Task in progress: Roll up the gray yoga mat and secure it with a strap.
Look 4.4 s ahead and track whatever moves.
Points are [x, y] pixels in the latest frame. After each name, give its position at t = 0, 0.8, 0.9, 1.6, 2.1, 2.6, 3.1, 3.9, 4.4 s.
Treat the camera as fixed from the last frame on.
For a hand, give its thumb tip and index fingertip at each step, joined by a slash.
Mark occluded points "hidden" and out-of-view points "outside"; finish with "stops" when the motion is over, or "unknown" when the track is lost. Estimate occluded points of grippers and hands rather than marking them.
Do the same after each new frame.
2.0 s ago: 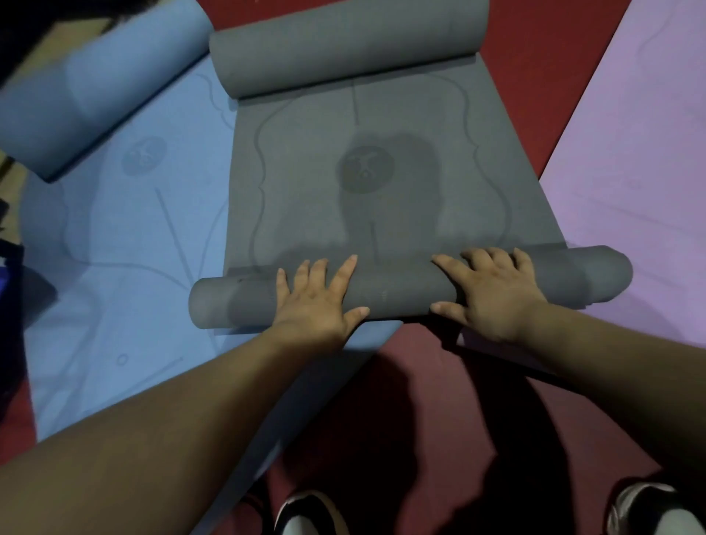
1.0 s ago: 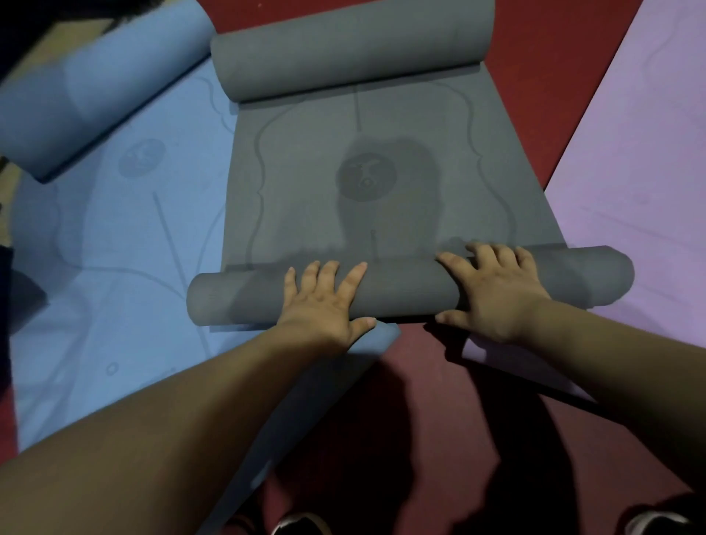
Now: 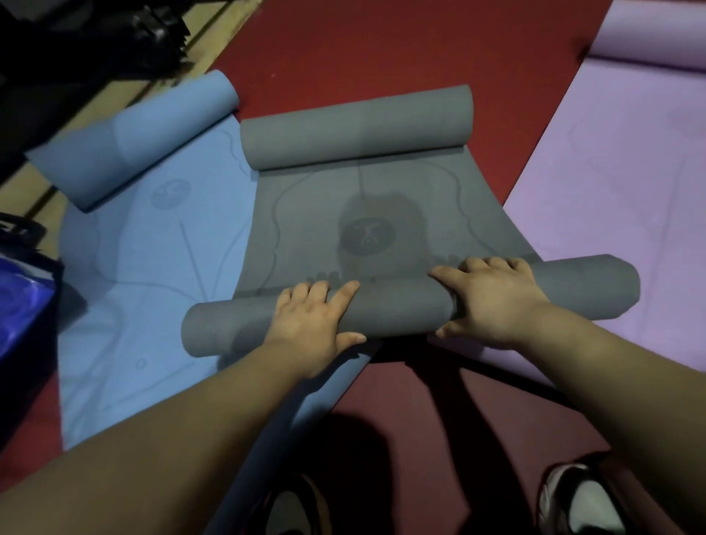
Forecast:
gray yoga mat: [377, 229] [385, 306] [383, 304] [383, 299] [385, 297] [383, 293] [382, 291] [382, 287] [381, 284]
left hand: [366, 332]/[352, 276] [380, 471]/[366, 402] [382, 468]/[368, 404] [371, 453]/[362, 397] [368, 441]/[357, 387] [367, 433]/[359, 375] [369, 426]/[356, 374] [371, 420]/[357, 367] [367, 407]/[357, 359]
right hand: [431, 333]/[429, 269] [449, 472]/[454, 412] [448, 470]/[456, 414] [442, 453]/[448, 402] [441, 448]/[447, 396] [441, 435]/[443, 383] [435, 430]/[432, 372] [425, 419]/[430, 368] [428, 407]/[431, 360]

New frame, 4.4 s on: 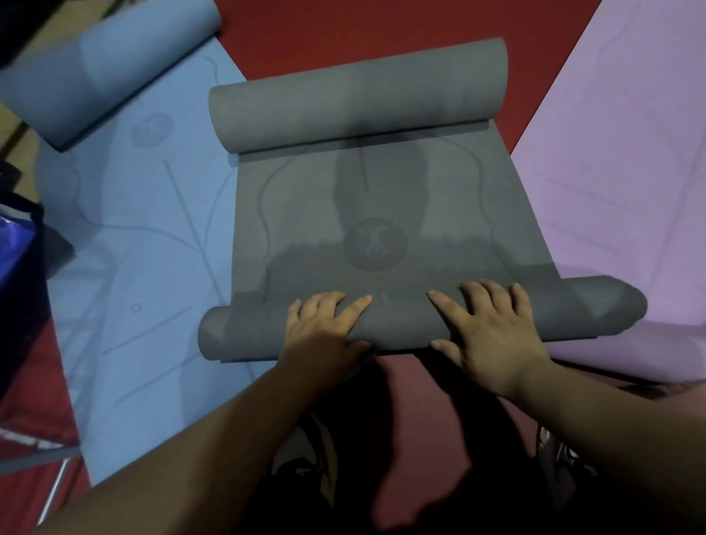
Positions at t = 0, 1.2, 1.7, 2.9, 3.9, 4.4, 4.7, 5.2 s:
gray yoga mat: [386, 217] [383, 202] [383, 197] [383, 190] [382, 185] [384, 182] stops
left hand: [371, 342]/[361, 297] [373, 315]/[359, 266] [376, 306]/[361, 266] [375, 300]/[359, 261] [375, 283]/[356, 253] [372, 282]/[357, 255] [374, 278]/[354, 248] [372, 273]/[356, 243]
right hand: [435, 342]/[438, 298] [434, 317]/[443, 276] [434, 302]/[445, 269] [424, 298]/[434, 266] [414, 281]/[425, 247] [415, 273]/[423, 239] [413, 279]/[429, 246] [408, 271]/[429, 233]

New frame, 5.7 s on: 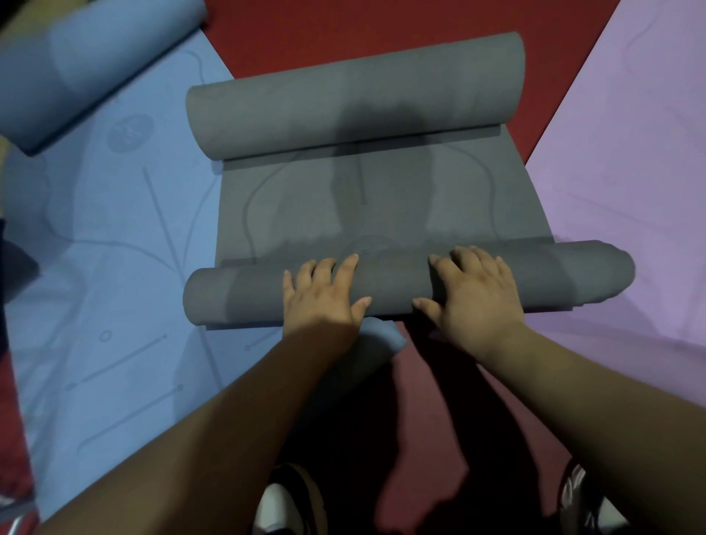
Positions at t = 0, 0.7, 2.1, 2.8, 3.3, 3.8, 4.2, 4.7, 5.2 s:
gray yoga mat: [379, 194] [379, 187] [377, 176] [375, 171] [375, 165] [374, 160] [374, 158] [373, 154] [372, 151]
left hand: [367, 292]/[348, 249] [370, 280]/[355, 237] [380, 254]/[367, 217] [381, 251]/[367, 205] [377, 250]/[362, 196] [374, 238]/[357, 183] [368, 234]/[356, 184] [368, 226]/[359, 174] [370, 226]/[358, 171]
right hand: [415, 304]/[437, 263] [413, 284]/[438, 248] [405, 261]/[427, 213] [409, 252]/[421, 201] [410, 246]/[418, 196] [411, 238]/[414, 187] [411, 240]/[413, 185] [411, 224]/[413, 173] [411, 220]/[412, 162]

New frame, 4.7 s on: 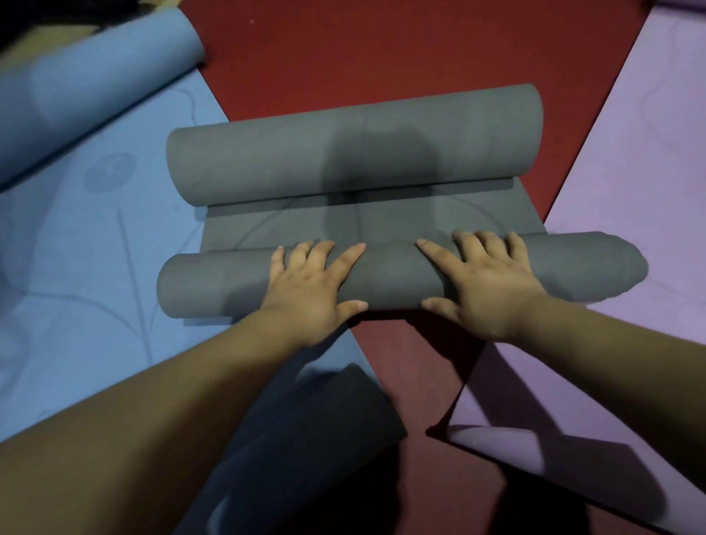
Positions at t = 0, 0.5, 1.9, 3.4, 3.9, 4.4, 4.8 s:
gray yoga mat: [376, 214] [375, 210] outside [405, 455] [403, 447] [396, 417] [397, 417]
left hand: [369, 297]/[359, 236] [371, 297]/[358, 232] outside/[385, 527] outside/[377, 437] [392, 519]/[370, 412] [392, 473]/[366, 388] [394, 486]/[356, 395]
right hand: [420, 299]/[422, 236] [420, 291]/[421, 223] outside outside/[474, 449] [461, 530]/[466, 434] [454, 445]/[463, 366] [452, 442]/[459, 366]

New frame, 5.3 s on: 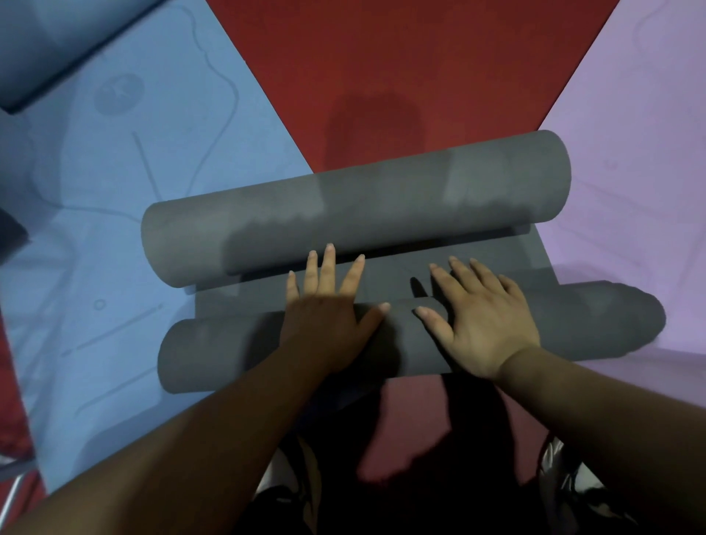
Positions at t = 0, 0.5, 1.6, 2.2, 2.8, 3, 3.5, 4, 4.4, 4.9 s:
gray yoga mat: [386, 272] [389, 268] [381, 242] [383, 238] [382, 229] [380, 225] [380, 219] [377, 215] [376, 207] [376, 199]
left hand: [383, 304]/[359, 253] [382, 311]/[362, 262] [372, 258]/[350, 218] [374, 267]/[349, 228] [370, 245]/[348, 207] [365, 236]/[347, 201] [368, 243]/[344, 206] [366, 235]/[342, 197] [360, 215]/[340, 183] [360, 217]/[338, 186]
right hand: [422, 305]/[436, 264] [421, 282]/[434, 243] [408, 259]/[421, 223] [407, 246]/[418, 208] [405, 248]/[417, 220] [404, 238]/[416, 207] [403, 221]/[415, 188] [400, 236]/[411, 212] [397, 216]/[411, 183] [397, 194]/[411, 163]

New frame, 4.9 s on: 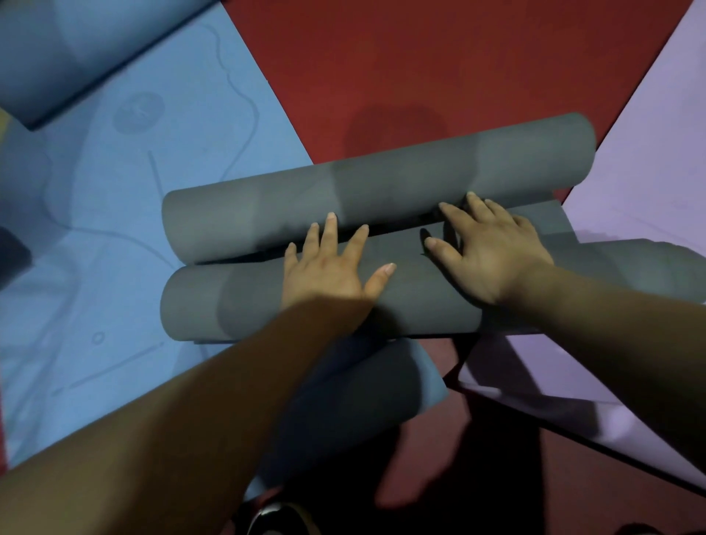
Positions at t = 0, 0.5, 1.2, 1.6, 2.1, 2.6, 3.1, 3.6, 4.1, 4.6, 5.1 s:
gray yoga mat: [406, 240] [408, 238] [407, 224] [405, 217] [407, 210] [417, 227] [461, 369] [441, 392] [438, 373] [434, 347] [434, 335]
left hand: [387, 263]/[363, 223] [387, 255]/[360, 218] [385, 245]/[361, 211] [385, 227]/[359, 197] [394, 271]/[369, 215] [388, 301]/[381, 230] [419, 457]/[408, 337] [409, 491]/[393, 386] [429, 413]/[399, 342] [419, 351]/[394, 299] [412, 330]/[394, 285]
right hand: [431, 236]/[446, 200] [434, 258]/[445, 230] [427, 222]/[442, 188] [427, 235]/[430, 208] [434, 302]/[432, 209] [443, 321]/[435, 234] [522, 521]/[485, 348] [470, 517]/[473, 387] [468, 415]/[467, 354] [466, 356]/[467, 311] [473, 349]/[479, 314]

